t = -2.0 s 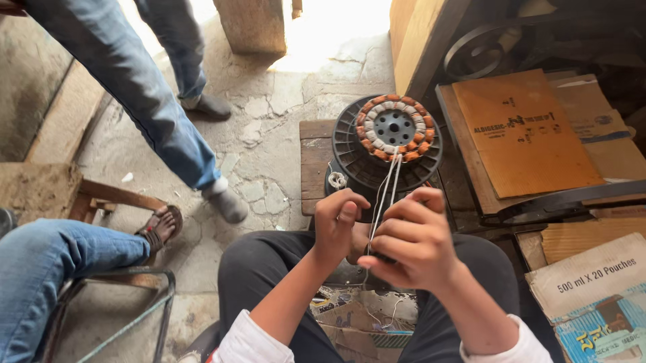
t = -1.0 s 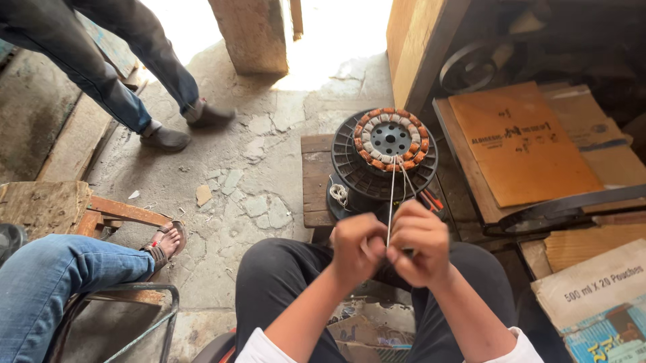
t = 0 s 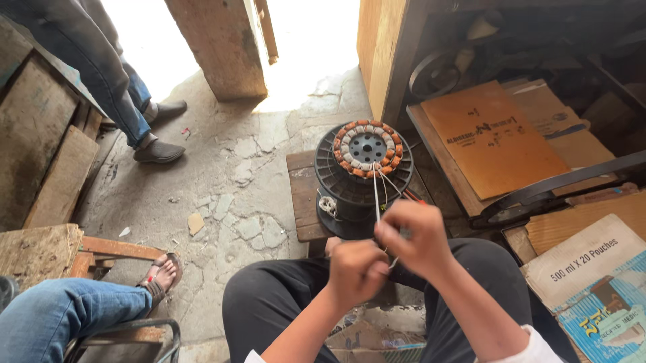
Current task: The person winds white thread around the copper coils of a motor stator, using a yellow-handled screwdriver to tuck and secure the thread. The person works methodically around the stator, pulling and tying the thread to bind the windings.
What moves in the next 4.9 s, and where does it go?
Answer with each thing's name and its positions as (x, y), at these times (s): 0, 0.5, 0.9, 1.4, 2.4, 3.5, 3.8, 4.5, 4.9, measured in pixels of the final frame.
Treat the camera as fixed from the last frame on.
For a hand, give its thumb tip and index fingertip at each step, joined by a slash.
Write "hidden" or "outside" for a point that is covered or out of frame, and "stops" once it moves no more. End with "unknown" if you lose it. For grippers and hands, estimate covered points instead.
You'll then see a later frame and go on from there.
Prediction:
white binding thread: (378, 207) (366, 221) (371, 194) (373, 198) (388, 202) (380, 201) (374, 194) (383, 204) (386, 204)
left hand: (387, 264)/(379, 265) (364, 235)/(359, 241) (374, 246)/(367, 248) (365, 201)/(357, 202) (373, 231)/(363, 234) (371, 172)/(363, 166) (355, 170)/(352, 171) (384, 243)/(381, 240) (386, 245)/(383, 243)
right hand: (378, 232)/(383, 233) (359, 272)/(365, 267) (370, 205)/(376, 204) (367, 233)/(374, 231) (394, 204)/(398, 206) (382, 202)/(397, 198) (374, 203)/(398, 192) (377, 165)/(378, 163) (380, 164)/(380, 157)

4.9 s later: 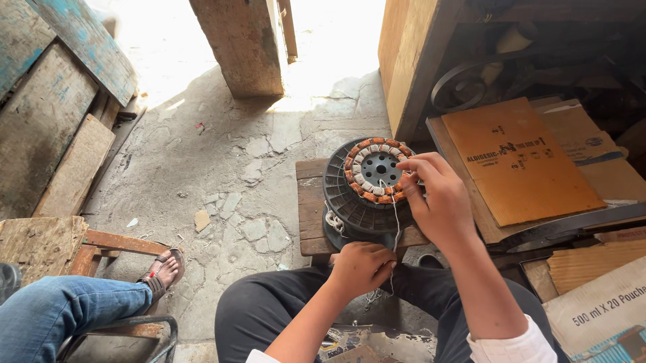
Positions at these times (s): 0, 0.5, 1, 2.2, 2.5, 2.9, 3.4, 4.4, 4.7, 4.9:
white binding thread: (397, 224) (400, 227) (401, 224) (405, 226) (402, 220) (405, 223) (386, 239) (383, 222) (385, 216) (388, 221)
left hand: (393, 266)/(390, 263) (395, 271)/(392, 268) (397, 274)/(394, 271) (401, 279)/(395, 275) (401, 277)/(396, 275) (400, 274)/(397, 271) (383, 280)/(383, 284) (366, 248)/(379, 250) (386, 226)/(390, 235) (387, 231)/(385, 237)
right hand: (393, 183)/(395, 175) (402, 186)/(406, 186) (399, 183)/(416, 178) (413, 181)/(415, 182) (420, 196)/(419, 212) (408, 264)/(419, 256) (377, 362)/(357, 349) (384, 233)/(393, 233) (387, 255)/(394, 247) (391, 233)/(398, 229)

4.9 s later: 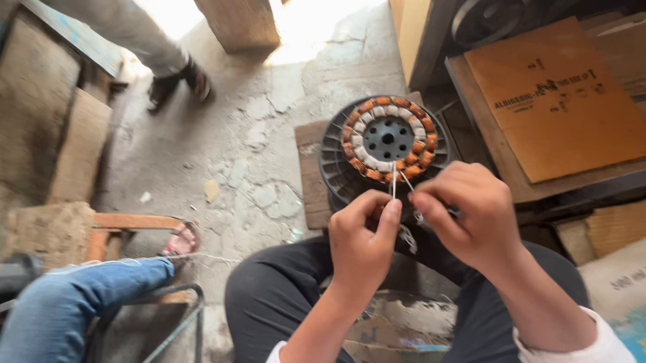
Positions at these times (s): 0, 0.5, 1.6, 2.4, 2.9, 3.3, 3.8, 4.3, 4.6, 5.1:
white binding thread: (399, 194) (404, 197) (411, 198) (411, 198) (410, 198) (413, 197) (409, 194) (411, 194) (403, 195) (406, 206)
left hand: (398, 204)/(396, 211) (412, 238)/(407, 239) (410, 232)/(406, 238) (419, 233)/(412, 236) (409, 221)/(412, 225) (415, 229)/(412, 232) (407, 222)/(409, 222) (409, 228)/(409, 228) (405, 222)/(406, 220) (414, 247)/(402, 240)
right hand: (402, 209)/(411, 204) (401, 206)/(421, 201) (409, 223)/(412, 221) (418, 223)/(419, 218) (412, 233)/(421, 233) (417, 217)/(420, 218) (410, 231)/(415, 228) (414, 218)/(416, 216) (413, 232)/(416, 227) (421, 222)/(426, 223)

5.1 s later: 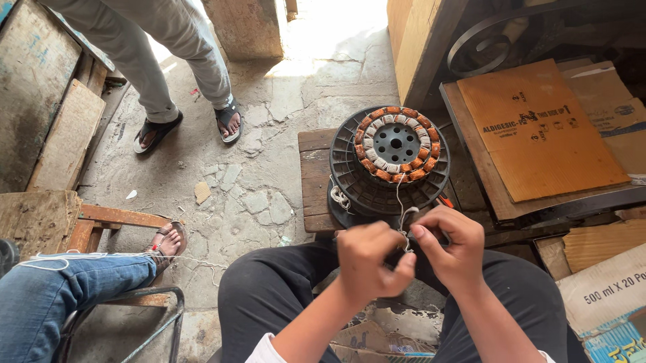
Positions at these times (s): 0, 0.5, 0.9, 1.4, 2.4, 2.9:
white binding thread: (403, 213) (401, 211) (409, 203) (409, 203) (414, 202) (415, 206)
left hand: (410, 252)/(398, 245) (387, 221)/(384, 223) (396, 223)/(392, 224) (399, 228)/(394, 225) stops
right hand: (416, 229)/(421, 231) (424, 190)/(424, 182) (413, 170)/(412, 164) (415, 157)/(414, 151) (407, 162)/(411, 159) (408, 163)/(418, 171)

